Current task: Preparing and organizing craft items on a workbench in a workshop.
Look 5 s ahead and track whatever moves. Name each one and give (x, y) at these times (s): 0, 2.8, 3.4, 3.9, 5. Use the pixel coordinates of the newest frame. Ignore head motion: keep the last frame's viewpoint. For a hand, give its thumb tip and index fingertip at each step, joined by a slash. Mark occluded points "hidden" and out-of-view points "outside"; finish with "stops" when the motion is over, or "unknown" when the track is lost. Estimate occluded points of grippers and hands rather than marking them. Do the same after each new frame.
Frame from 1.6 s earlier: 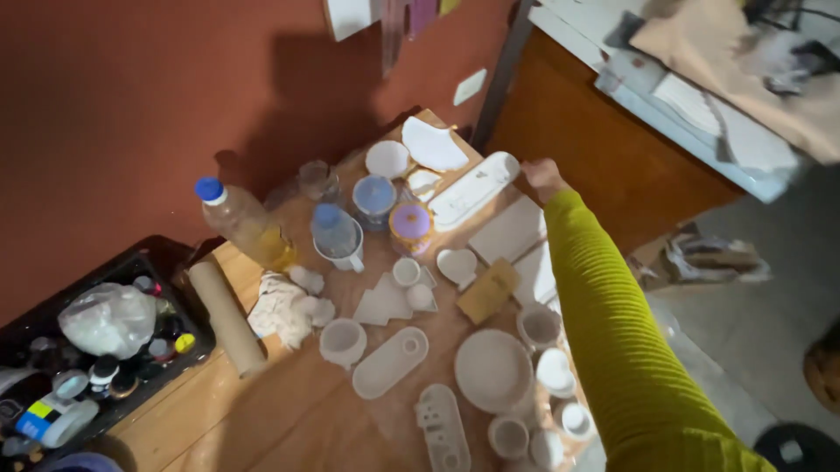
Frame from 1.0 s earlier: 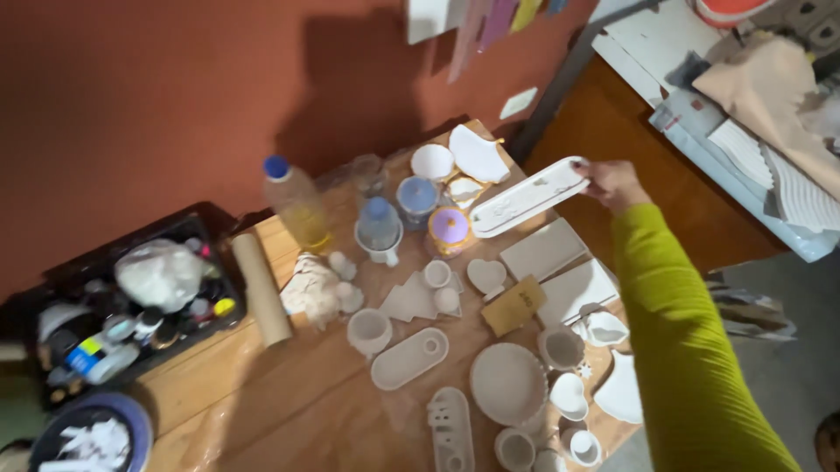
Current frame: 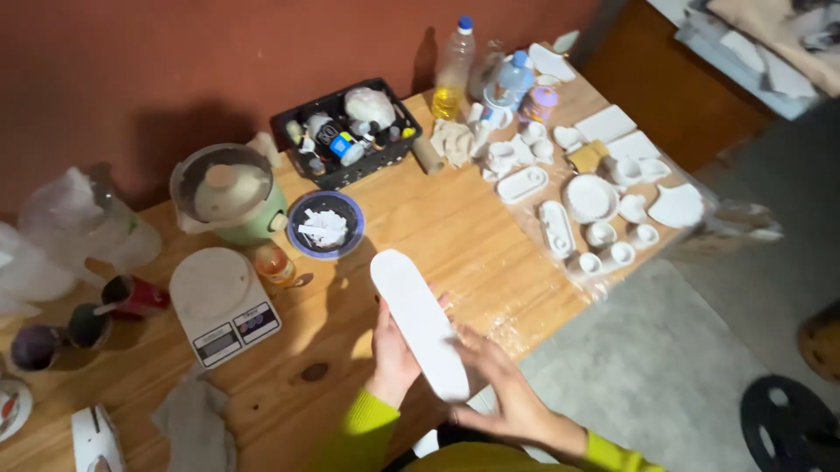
long white oval tray: (420, 324) (469, 290) stops
glass jar of cloudy water: hidden (515, 40) (422, 332) (425, 362) (433, 365)
thin dark stick: hidden hidden (468, 298) hidden (490, 332)
left hand: (383, 296)/(425, 280) (403, 318)/(378, 286) (438, 356)/(417, 293) (442, 378)/(426, 312) (450, 375)/(432, 315)
right hand: (450, 406)/(447, 363) (537, 21)/outside (497, 348)/(461, 288) (502, 398)/(452, 372) (478, 360)/(467, 336)

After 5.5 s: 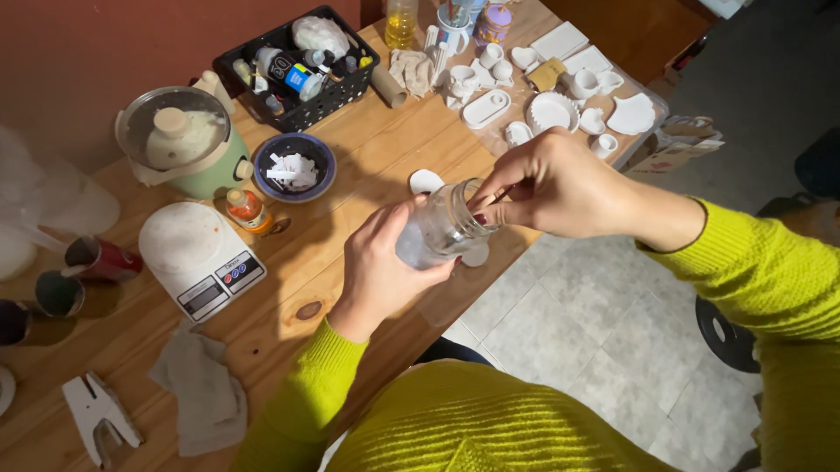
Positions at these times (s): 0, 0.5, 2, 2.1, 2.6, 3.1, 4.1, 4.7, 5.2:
glass jar of cloudy water: (441, 227) (443, 227) (418, 218) (417, 216) (405, 220) stops
flat paintbrush with orange bristles: (480, 206) (472, 218) (436, 195) (438, 199) (462, 183) (451, 190) (353, 294) (348, 307) (356, 293)
grey cloth rag: (201, 389) (201, 389) (201, 389) (201, 389) (202, 376) (269, 375) (353, 345) (349, 347) (344, 347)
left hand: (448, 256)/(421, 202) (449, 254)/(424, 200) (435, 234)/(402, 210) (435, 234)/(402, 210) (249, 381)/(220, 379) (219, 391)/(237, 366) (352, 339)/(349, 332) (342, 348)/(339, 339) (338, 348)/(335, 338)
right hand: (484, 209)/(476, 193) (497, 228)/(474, 215) (445, 187)/(445, 187) (448, 194)/(449, 194) (476, 164)/(476, 169) (478, 175)/(470, 174) (353, 286)/(352, 288) (353, 298)/(353, 298) (364, 276)/(361, 278)

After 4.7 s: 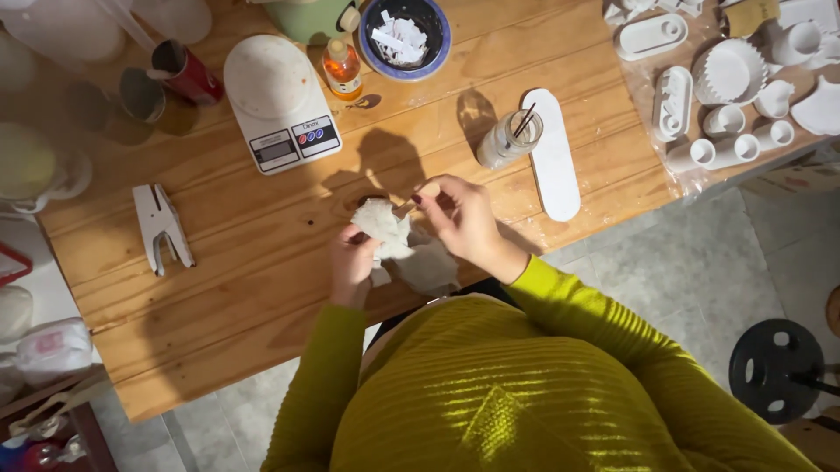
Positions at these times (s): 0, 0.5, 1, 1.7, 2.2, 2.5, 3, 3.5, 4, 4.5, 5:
flat paintbrush with orange bristles: (412, 203) (422, 192) (415, 219) (423, 189) (433, 184) (435, 185) (417, 218) (415, 230) (433, 194) (452, 202) (459, 212)
grey cloth rag: (400, 244) (404, 245) (363, 224) (420, 239) (395, 226) (405, 231) (378, 224) (392, 219) (384, 225) (341, 211) (341, 211)
left hand: (382, 237)/(383, 227) (381, 236)/(382, 225) (373, 229)/(374, 214) (399, 229)/(405, 220) (367, 219)/(384, 210) (398, 222)/(398, 210) (349, 215)/(374, 201) (373, 224)/(383, 211) (352, 224)/(366, 215) (405, 222)/(421, 232) (407, 227)/(423, 223)
right hand: (421, 196)/(420, 196) (439, 178)/(434, 179) (437, 176)/(430, 172) (421, 194)/(417, 187) (455, 163)/(453, 167) (430, 191)/(433, 181) (430, 225)/(417, 216) (424, 224)/(419, 219) (438, 206)/(431, 203) (470, 194)/(461, 188) (476, 207)/(467, 199)

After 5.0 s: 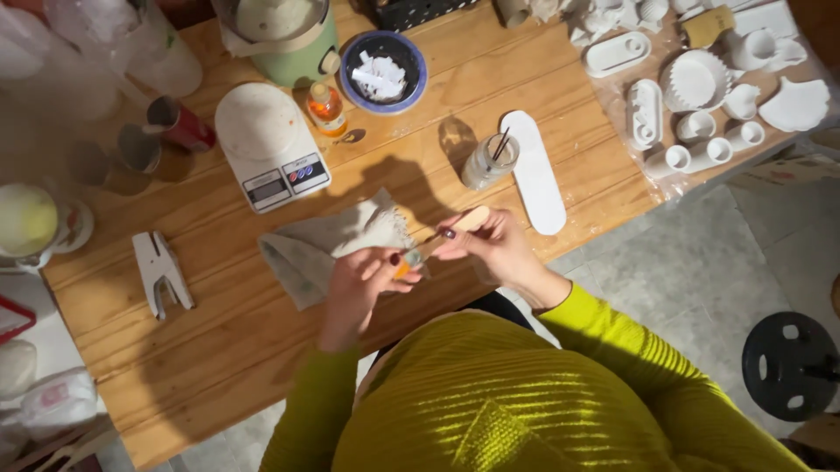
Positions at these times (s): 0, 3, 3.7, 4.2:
right hand: (456, 233)/(447, 227) outside outside outside

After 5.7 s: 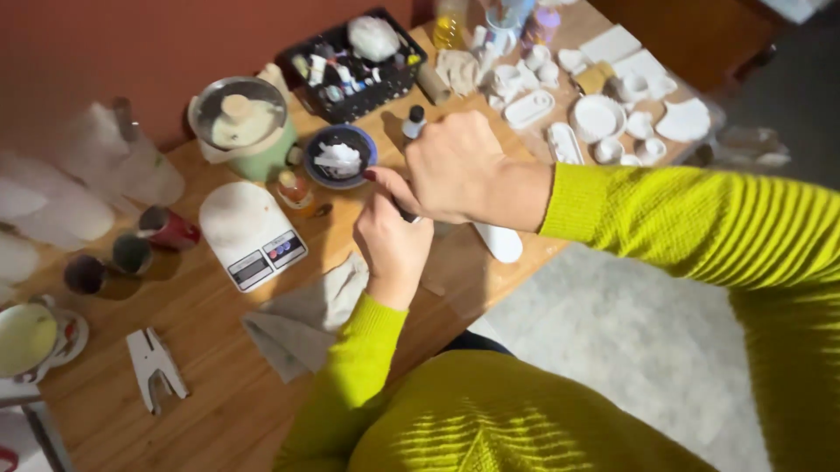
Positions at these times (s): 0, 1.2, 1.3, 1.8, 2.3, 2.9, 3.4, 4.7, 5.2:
black-capped craft bottle with yellow sticker: (408, 207) (418, 193) (424, 205) (447, 253) (431, 228) (457, 232) (470, 240) (489, 254) (481, 314)
left hand: (425, 205)/(398, 180) (457, 178)/(431, 135) (473, 189)/(443, 151) (495, 259)/(489, 229) (457, 247)/(453, 220) (496, 247)/(458, 225) (507, 255)/(464, 203) (480, 236)/(487, 186) (513, 296)/(484, 267)
right hand: (380, 181)/(451, 185) (425, 137)/(472, 148) (435, 149)/(481, 154) (462, 210)/(494, 196) (470, 222)/(460, 224) (493, 243)/(480, 214) (499, 248)/(527, 214) (497, 277)/(474, 238) (484, 356)/(458, 329)

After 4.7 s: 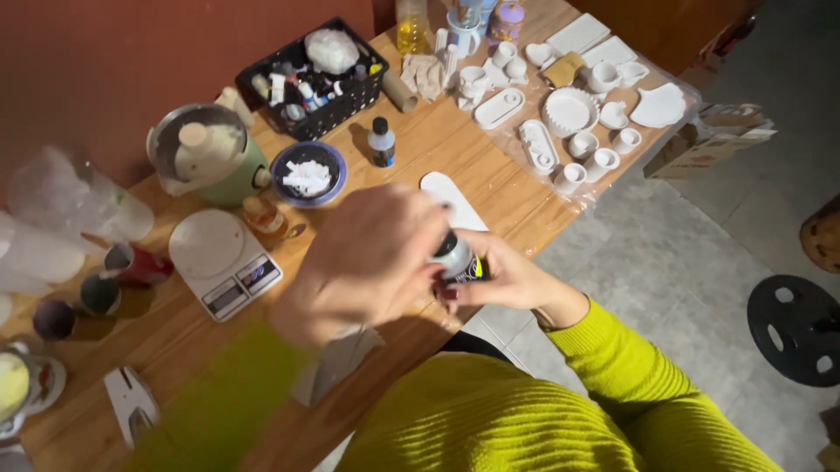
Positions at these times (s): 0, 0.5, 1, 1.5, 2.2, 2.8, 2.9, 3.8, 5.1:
black-capped craft bottle with yellow sticker: (455, 258) (455, 319) (436, 280) (407, 272) (434, 287) (409, 251) (413, 259) (431, 288) (243, 471)
left hand: (422, 250)/(420, 202) (463, 306)/(433, 280) (421, 306)/(413, 233) (426, 276)/(401, 262) (455, 283)/(437, 252) (426, 245)/(403, 230) (435, 249)/(409, 228) (451, 304)/(448, 281) (280, 455)/(262, 445)
right hand: (454, 285)/(430, 248) (454, 363)/(426, 339) (439, 303)/(412, 269) (390, 252)/(418, 242) (430, 255)/(448, 251) (401, 215)/(430, 223) (404, 222)/(433, 228) (429, 263)/(449, 254) (358, 348)/(371, 340)

